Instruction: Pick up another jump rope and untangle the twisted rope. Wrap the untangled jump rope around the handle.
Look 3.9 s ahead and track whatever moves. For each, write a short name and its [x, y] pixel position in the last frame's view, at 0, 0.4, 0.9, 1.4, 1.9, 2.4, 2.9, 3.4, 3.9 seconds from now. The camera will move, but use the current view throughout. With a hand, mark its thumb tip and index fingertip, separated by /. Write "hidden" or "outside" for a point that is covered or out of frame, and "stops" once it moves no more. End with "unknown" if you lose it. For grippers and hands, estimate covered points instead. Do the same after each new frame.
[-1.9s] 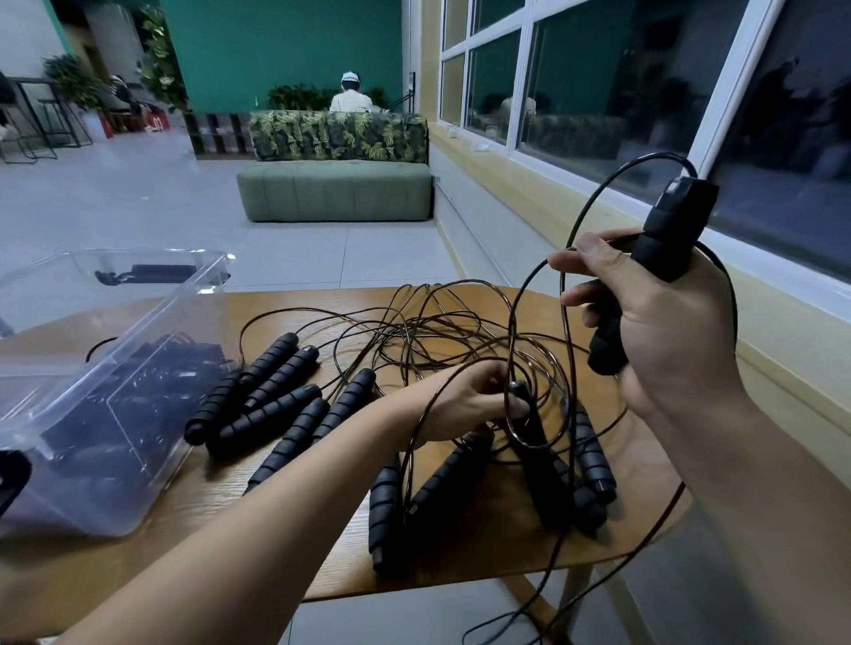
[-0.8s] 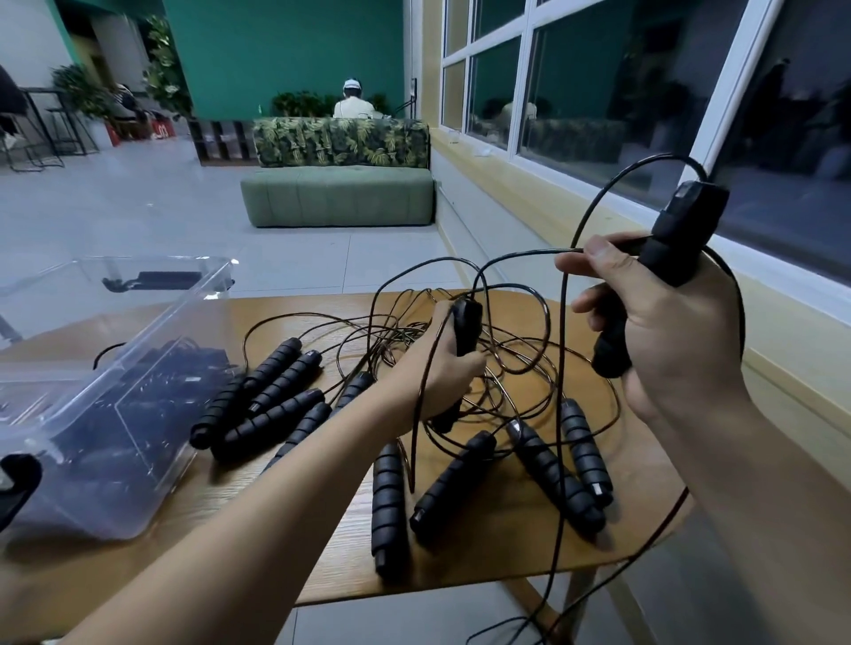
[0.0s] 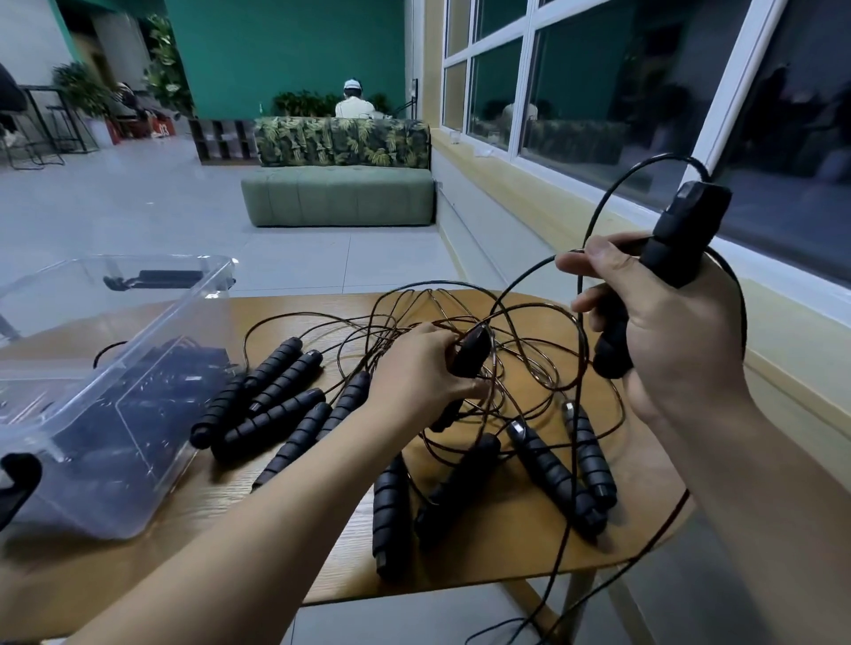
black jump rope with foam handles: [672, 258] [685, 256] [657, 263] [656, 261] [670, 258] [664, 258] [677, 261] [563, 332] [532, 351]
left hand: [498, 392]/[458, 370] [479, 355]/[449, 352] [467, 374]/[476, 350] [492, 363]/[498, 330] [476, 356]/[487, 333] [488, 388]/[481, 360] [458, 310]/[431, 284] [435, 354]/[426, 321] [389, 329]/[404, 359]
right hand: [605, 245]/[597, 254] [615, 243]/[609, 249] [590, 252]/[589, 261] [586, 252]/[580, 258] [603, 246]/[598, 253] [599, 246]/[595, 252] [614, 246]/[604, 253] [502, 326]/[509, 345] [532, 313]/[507, 325]

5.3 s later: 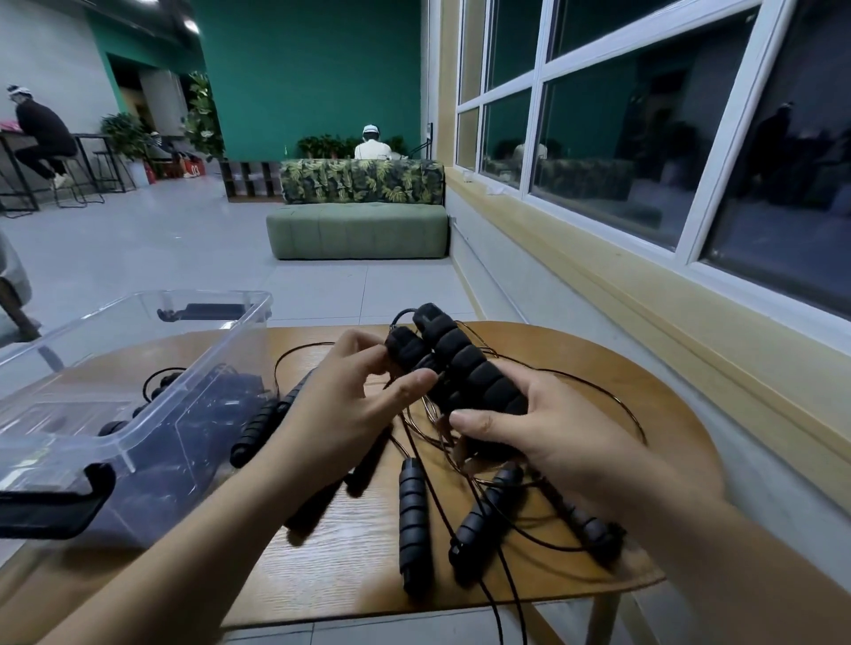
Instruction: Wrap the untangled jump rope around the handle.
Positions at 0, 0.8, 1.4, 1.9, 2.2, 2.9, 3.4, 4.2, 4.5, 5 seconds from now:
black jump rope with foam handles: [459, 372] [465, 344] [527, 327] [467, 488] [453, 500] [489, 356] [493, 384] [444, 382] [513, 321] [452, 488]
left hand: [425, 368]/[418, 374] [442, 374]/[454, 389] [511, 433]/[486, 452] [466, 412]/[436, 410] [446, 406]/[419, 400] [483, 423]/[480, 446] [478, 424]/[453, 444] [417, 387]/[403, 428] [467, 410]/[451, 434] [438, 437]/[415, 419]
right hand: [459, 420]/[450, 389] [483, 401]/[452, 363] [528, 362]/[521, 329] [522, 519]/[495, 501] [520, 536]/[487, 510] [497, 407]/[506, 370] [506, 433]/[515, 398] [488, 446]/[459, 407] [516, 362]/[535, 320] [497, 523]/[468, 460]

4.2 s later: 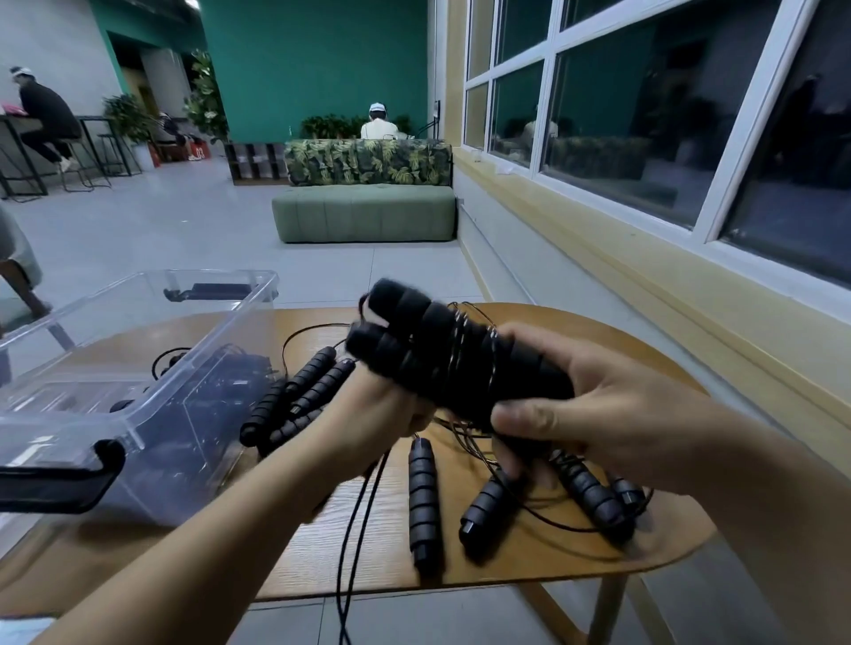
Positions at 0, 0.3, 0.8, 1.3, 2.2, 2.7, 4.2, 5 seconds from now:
black jump rope with foam handles: [456, 359] [529, 297] [465, 467] [497, 313] [476, 426] [504, 311] [500, 377] [472, 340]
left hand: [427, 365]/[413, 407] [480, 389]/[462, 413] [450, 416]/[426, 397] [460, 372]/[476, 402] [431, 361]/[419, 387] [468, 374]/[472, 404] [468, 396]/[446, 413] [420, 344]/[416, 376]
right hand: [504, 424]/[473, 384] [531, 339]/[551, 295] [511, 502]/[480, 439] [523, 367]/[512, 313] [546, 456]/[496, 401] [525, 345]/[525, 303] [525, 410]/[514, 364] [531, 382]/[489, 337]

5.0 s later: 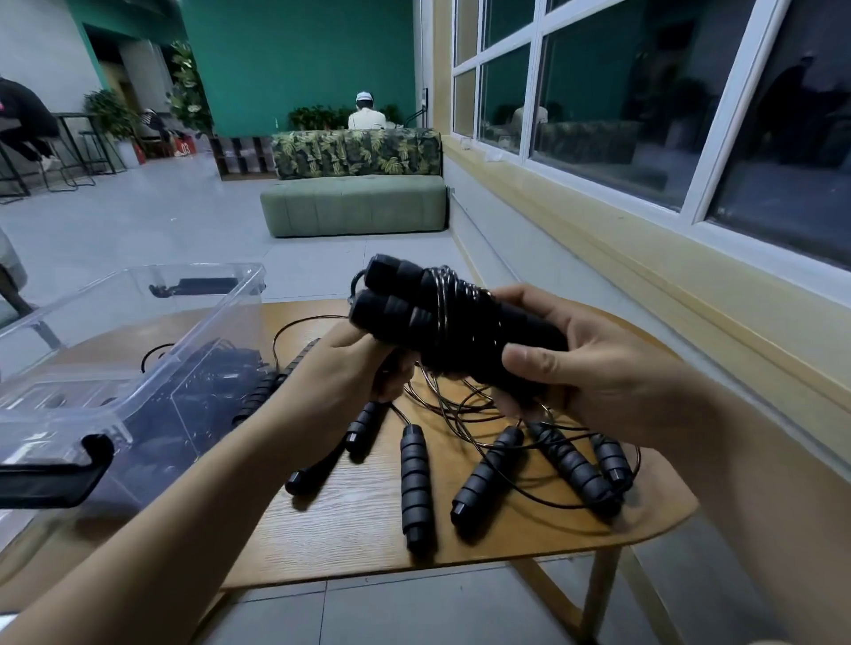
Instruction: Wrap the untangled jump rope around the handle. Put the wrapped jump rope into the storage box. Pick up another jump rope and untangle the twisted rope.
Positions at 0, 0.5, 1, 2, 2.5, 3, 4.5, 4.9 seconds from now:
black jump rope with foam handles: [455, 323] [436, 311] [414, 332] [151, 261] [182, 331] [186, 339] [168, 341] [168, 341]
left hand: [405, 329]/[401, 361] [433, 332]/[433, 323] [407, 324]/[418, 323] [177, 284]/[144, 236] [194, 343]/[220, 313] [193, 333]/[229, 317] [433, 381]/[432, 378] [485, 393]/[484, 391]
right hand: [512, 362]/[472, 320] [467, 355]/[468, 301] [428, 381]/[435, 322] [325, 369]/[320, 315] [329, 371]/[322, 317] [328, 374]/[312, 332] [538, 385]/[546, 380] [626, 405]/[624, 408]

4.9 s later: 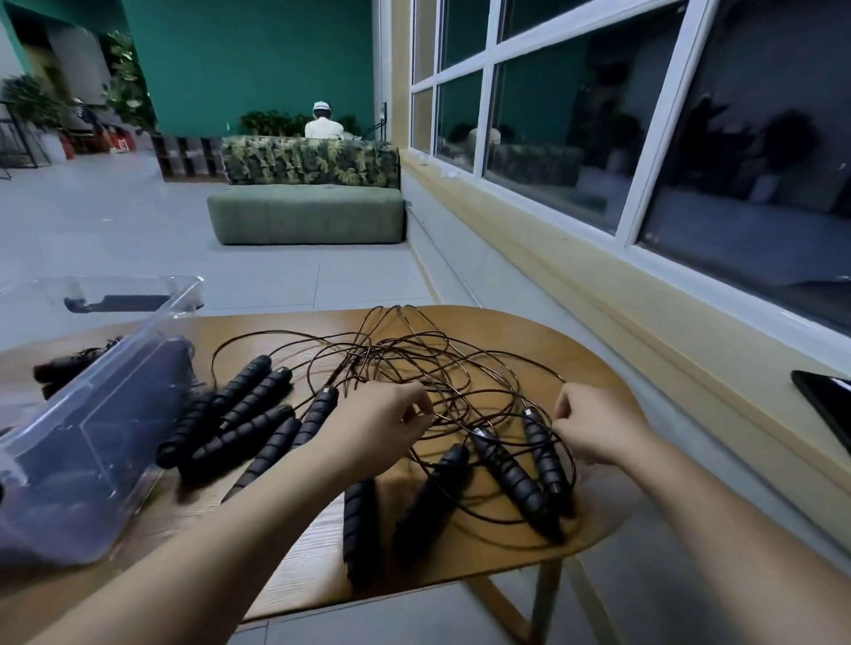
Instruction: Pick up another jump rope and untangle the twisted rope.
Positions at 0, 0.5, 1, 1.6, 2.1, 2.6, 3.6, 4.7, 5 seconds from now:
black jump rope with foam handles: [547, 459] [547, 459] [546, 397] [537, 372] [510, 369] [482, 339] [484, 329] [477, 347] [520, 320]
left hand: [429, 413]/[429, 410] [435, 420]/[435, 419] [448, 408]/[453, 402] [508, 352]/[512, 333] [500, 385]/[492, 346] [425, 335]/[423, 334] [447, 352]/[458, 338] [425, 356]/[422, 367] [395, 349]/[382, 365]
right hand: [563, 421]/[561, 424] [559, 431]/[556, 415] [529, 376]/[559, 367] [526, 394]/[550, 302] [501, 382]/[524, 278] [485, 355]/[484, 330] [437, 326]/[449, 326] [434, 341]/[439, 351] [472, 309]/[477, 322]

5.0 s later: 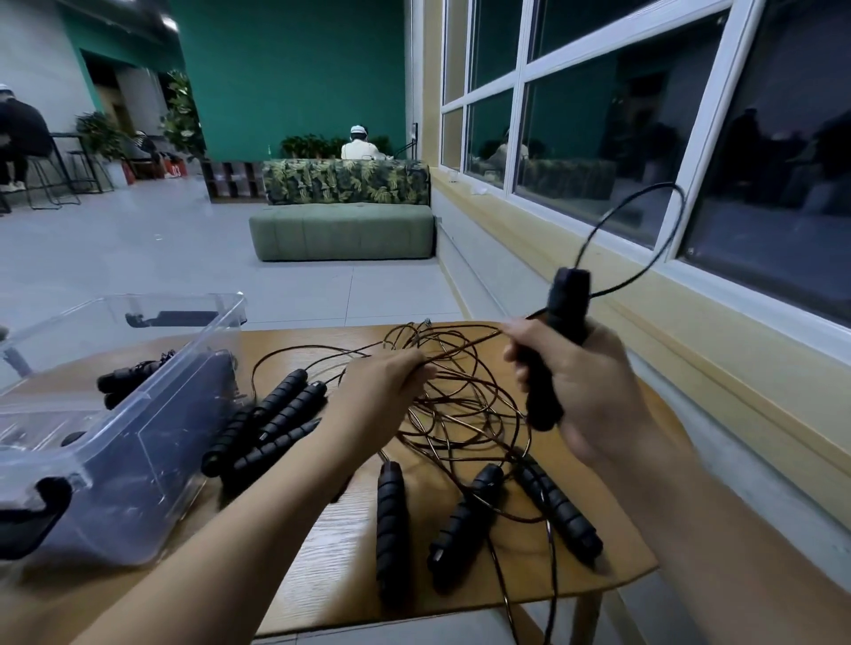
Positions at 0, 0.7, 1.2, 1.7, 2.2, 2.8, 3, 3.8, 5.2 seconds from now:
black jump rope with foam handles: [558, 339] [518, 358] [550, 340] [565, 328] [525, 351] [557, 337] [572, 332] [513, 365] [537, 346]
left hand: [430, 365]/[416, 381] [464, 363]/[458, 372] [432, 358]/[427, 365] [423, 327]/[423, 335] [467, 337]/[463, 338] [422, 360]/[424, 362] [407, 351]/[411, 355] [451, 374]/[457, 368] [420, 367]/[414, 380]
right hand: [509, 328]/[514, 341] [476, 347]/[476, 348] [503, 324]/[499, 335] [522, 300]/[517, 287] [480, 324]/[481, 330] [509, 312]/[505, 327] [525, 305]/[522, 313] [467, 357]/[469, 364] [487, 332]/[486, 335]

